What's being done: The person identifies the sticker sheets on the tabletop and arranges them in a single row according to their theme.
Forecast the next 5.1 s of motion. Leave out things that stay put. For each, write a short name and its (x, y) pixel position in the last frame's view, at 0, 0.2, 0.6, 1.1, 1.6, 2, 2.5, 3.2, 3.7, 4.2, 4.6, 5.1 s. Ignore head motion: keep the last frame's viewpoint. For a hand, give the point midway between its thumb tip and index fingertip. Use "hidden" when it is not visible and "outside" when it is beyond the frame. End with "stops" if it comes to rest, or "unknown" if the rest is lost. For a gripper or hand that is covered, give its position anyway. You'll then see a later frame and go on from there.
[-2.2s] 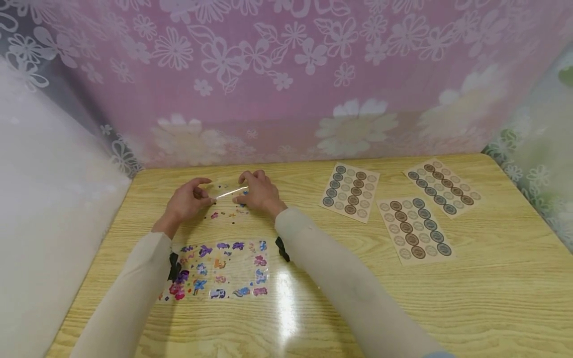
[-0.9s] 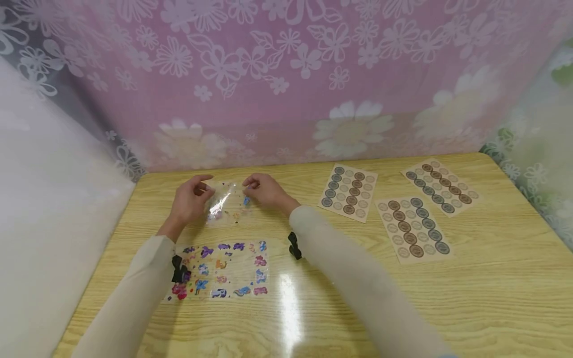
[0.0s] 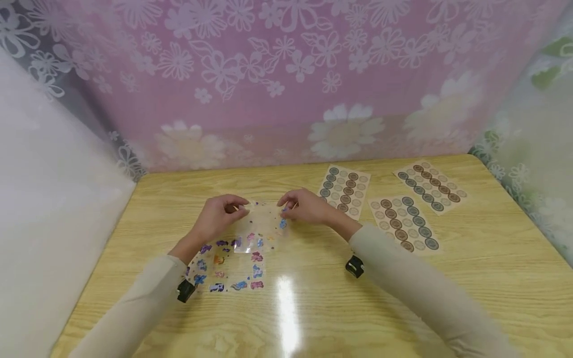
clear sheet with small colorful stickers: (261, 228) (270, 235) (282, 248) (292, 258) stops
left hand: (254, 208) (263, 216) (274, 231) (282, 242) stops
right hand: (285, 210) (293, 217) (306, 230) (312, 240) (313, 242) (312, 241) (312, 242) (314, 242) stops

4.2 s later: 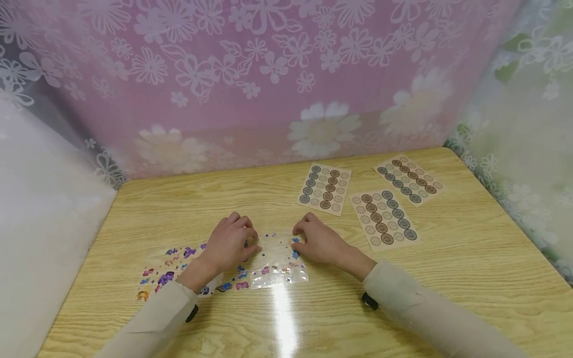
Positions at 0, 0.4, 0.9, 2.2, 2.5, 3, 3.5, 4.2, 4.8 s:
left hand: (265, 245) (263, 245) (264, 242) (285, 201) (292, 191) (300, 179) (309, 174) (319, 168) (321, 166)
right hand: (299, 241) (299, 241) (300, 239) (336, 194) (347, 184) (358, 176) (356, 173) (352, 175) (349, 173)

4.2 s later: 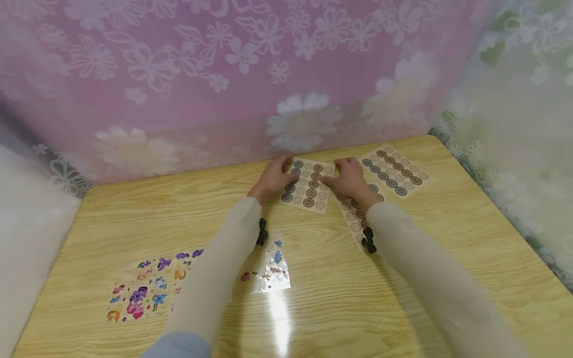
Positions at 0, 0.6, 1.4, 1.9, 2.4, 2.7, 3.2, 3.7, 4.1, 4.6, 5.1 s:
brown sheet of round stickers: (308, 185) (307, 184) (308, 185) (309, 185) (309, 185) (310, 185) (309, 185) (311, 211) (318, 235) (318, 251) (318, 252)
left hand: (302, 164) (303, 161) (305, 163) (303, 165) (300, 165) (299, 162) (295, 159) (293, 186) (297, 208) (298, 223) (298, 226)
right hand: (335, 169) (333, 168) (333, 168) (332, 167) (330, 167) (330, 162) (328, 158) (329, 182) (331, 203) (332, 218) (330, 220)

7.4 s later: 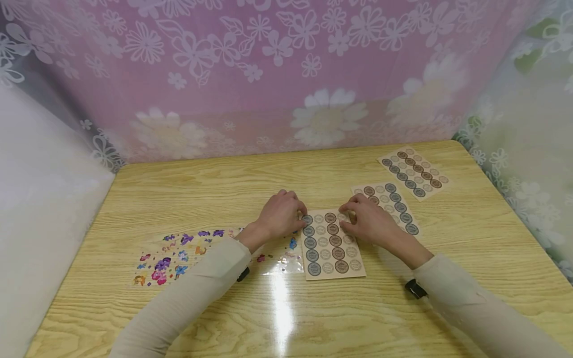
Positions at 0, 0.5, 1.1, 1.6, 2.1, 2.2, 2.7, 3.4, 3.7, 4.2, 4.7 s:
brown sheet of round stickers: (389, 203) (389, 203) (389, 203) (389, 203) (389, 203) (389, 203) (389, 203) (389, 203) (389, 203) (411, 207) (410, 206)
left hand: (313, 219) (312, 219) (313, 219) (314, 210) (329, 203) (334, 203) (355, 205) (370, 198) (370, 194) (367, 199) (367, 194)
right hand: (346, 218) (346, 218) (346, 218) (355, 207) (377, 196) (381, 195) (396, 197) (402, 196) (400, 191) (396, 188) (394, 189)

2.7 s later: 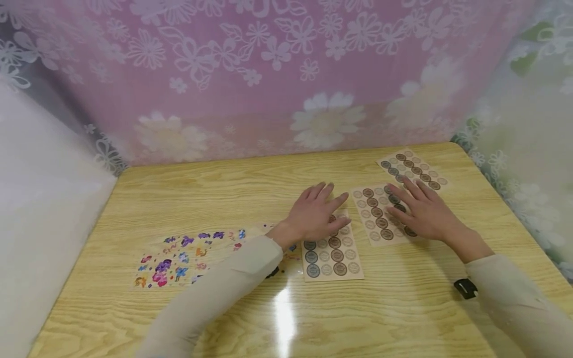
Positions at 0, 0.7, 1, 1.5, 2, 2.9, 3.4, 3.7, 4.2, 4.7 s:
brown sheet of round stickers: (382, 214) (382, 214) (382, 214) (389, 213) (389, 213) (387, 212) (387, 213) (392, 215) (394, 229) (392, 238)
left hand: (353, 206) (368, 200) (368, 195) (366, 200) (366, 196) (367, 195) (367, 193) (372, 190) (370, 205) (367, 213)
right hand: (395, 199) (401, 198) (399, 193) (394, 189) (393, 191) (392, 189) (395, 187) (401, 186) (400, 198) (395, 209)

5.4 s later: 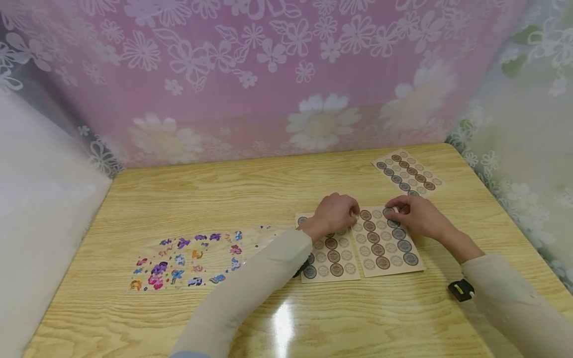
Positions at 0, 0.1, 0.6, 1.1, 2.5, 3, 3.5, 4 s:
left hand: (363, 215) (362, 215) (360, 214) (360, 214) (367, 191) (376, 181) (372, 176) (367, 175)
right hand: (391, 211) (390, 211) (390, 212) (392, 213) (404, 194) (418, 169) (412, 159) (403, 153)

